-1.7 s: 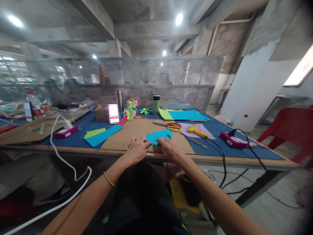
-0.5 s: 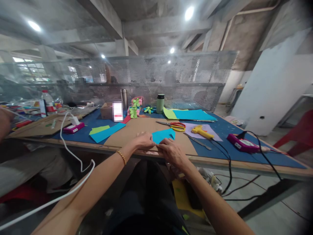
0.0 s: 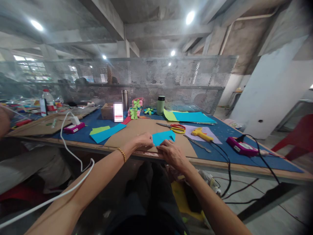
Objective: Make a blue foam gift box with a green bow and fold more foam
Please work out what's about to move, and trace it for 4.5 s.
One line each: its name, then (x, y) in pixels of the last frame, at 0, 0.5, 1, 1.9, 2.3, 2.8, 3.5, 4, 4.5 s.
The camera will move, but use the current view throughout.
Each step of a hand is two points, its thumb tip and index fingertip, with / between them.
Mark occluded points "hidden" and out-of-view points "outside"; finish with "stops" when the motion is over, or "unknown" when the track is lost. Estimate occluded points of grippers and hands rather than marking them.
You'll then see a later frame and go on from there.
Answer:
left hand: (151, 148)/(150, 146) (153, 147)/(150, 145) (150, 146)/(149, 143) (145, 144)/(141, 141) (143, 141)/(139, 140) (150, 142)/(146, 142) (148, 148)/(152, 146) stops
right hand: (161, 150)/(157, 151) (161, 149)/(157, 150) (162, 149)/(157, 150) (162, 148)/(157, 149) (162, 149)/(157, 149) (161, 149)/(157, 149) (171, 145)/(163, 143) (178, 148)/(171, 147) (156, 152)/(154, 149)

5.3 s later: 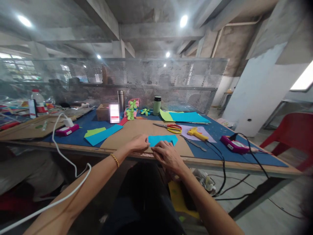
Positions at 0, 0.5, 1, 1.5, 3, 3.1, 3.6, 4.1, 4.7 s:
folded blue foam sheet: (161, 140) (161, 141) (161, 140) (157, 140) (151, 139) stops
left hand: (148, 145)/(146, 146) (147, 147)/(144, 146) (144, 141)/(141, 140) (156, 151)/(156, 148) (166, 153)/(166, 153) (165, 153)/(165, 153) (174, 156)/(165, 148) (171, 161)/(166, 147) (165, 160)/(163, 148)
right hand: (154, 152)/(152, 151) (154, 152)/(152, 151) (154, 153)/(152, 151) (173, 143)/(168, 141) (164, 145)/(167, 144) (166, 144)/(169, 144) (171, 142)/(171, 142) (166, 144)/(161, 141) (164, 149)/(161, 148)

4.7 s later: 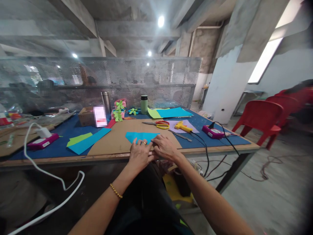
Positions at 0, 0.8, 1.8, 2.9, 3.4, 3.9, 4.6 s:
folded blue foam sheet: (143, 138) (143, 136) (142, 137) (142, 119) (142, 124) (143, 120) (142, 116)
left hand: (157, 156)/(153, 144) (156, 156)/(154, 145) (138, 146)/(138, 139) (138, 125)/(137, 123) (142, 122)/(140, 123) (136, 119)/(135, 121) (132, 121)/(131, 120)
right hand: (155, 145)/(152, 145) (153, 144)/(152, 142) (147, 132)/(150, 133) (147, 119)/(147, 119) (145, 122)/(144, 125) unknown

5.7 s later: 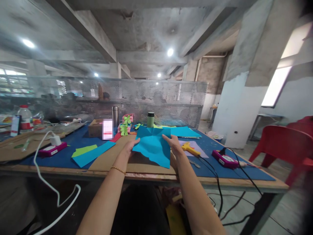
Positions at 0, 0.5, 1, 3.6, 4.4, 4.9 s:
folded blue foam sheet: (153, 146) (158, 137) (152, 137) (141, 161) (146, 163) (148, 163)
right hand: (162, 135)/(164, 138) (170, 132)/(171, 136) (165, 132)/(168, 138) (149, 158)/(146, 159) (146, 158)/(140, 163) (157, 151)/(151, 152)

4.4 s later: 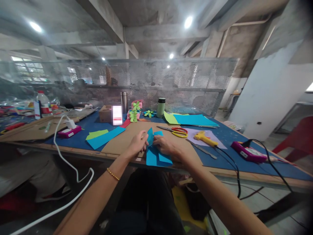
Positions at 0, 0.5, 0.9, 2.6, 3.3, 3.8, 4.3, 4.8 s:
yellow hot glue gun: (204, 138) (204, 138) (204, 138) (202, 136) (194, 127) (165, 116) (164, 122) (163, 126)
left hand: (148, 136)/(147, 132) (153, 147)/(152, 147) (154, 148)/(153, 144) (157, 144)/(156, 138) (156, 144)/(158, 137) (156, 146)/(159, 143) (155, 147)/(155, 143) (155, 147)/(154, 143)
right hand: (156, 146)/(151, 150) (168, 139)/(162, 140) (184, 133)/(177, 133) (206, 139)/(206, 142) (193, 127)/(196, 134) (167, 118)/(165, 126) (167, 124)/(165, 133) (165, 127)/(166, 135)

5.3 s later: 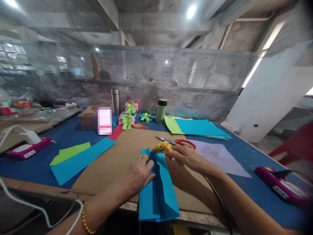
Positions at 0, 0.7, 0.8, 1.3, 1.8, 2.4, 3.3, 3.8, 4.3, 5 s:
folded blue foam sheet: (158, 187) (158, 186) (158, 186) (158, 186) (158, 186) (158, 186) (157, 186) (157, 186) (158, 187) (170, 185)
yellow hot glue gun: (164, 148) (165, 146) (165, 146) (165, 147) (165, 147) (164, 145) (177, 141) (173, 143) (175, 141) (169, 147)
left hand: (152, 174)/(152, 168) (152, 174)/(151, 167) (153, 174)/(151, 167) (153, 173)/(151, 168) (153, 173)/(151, 168) (154, 173)/(151, 167) (151, 170)/(153, 162) (151, 171)/(153, 165) (155, 171)/(155, 165) (175, 194)/(170, 171)
right hand: (167, 150)/(169, 159) (168, 149)/(169, 158) (167, 149)/(169, 157) (167, 149)/(169, 159) (167, 150)/(169, 160) (168, 149)/(168, 158) (180, 142)/(177, 152) (177, 145)/(172, 155) (177, 144)/(174, 154) (173, 150)/(173, 159)

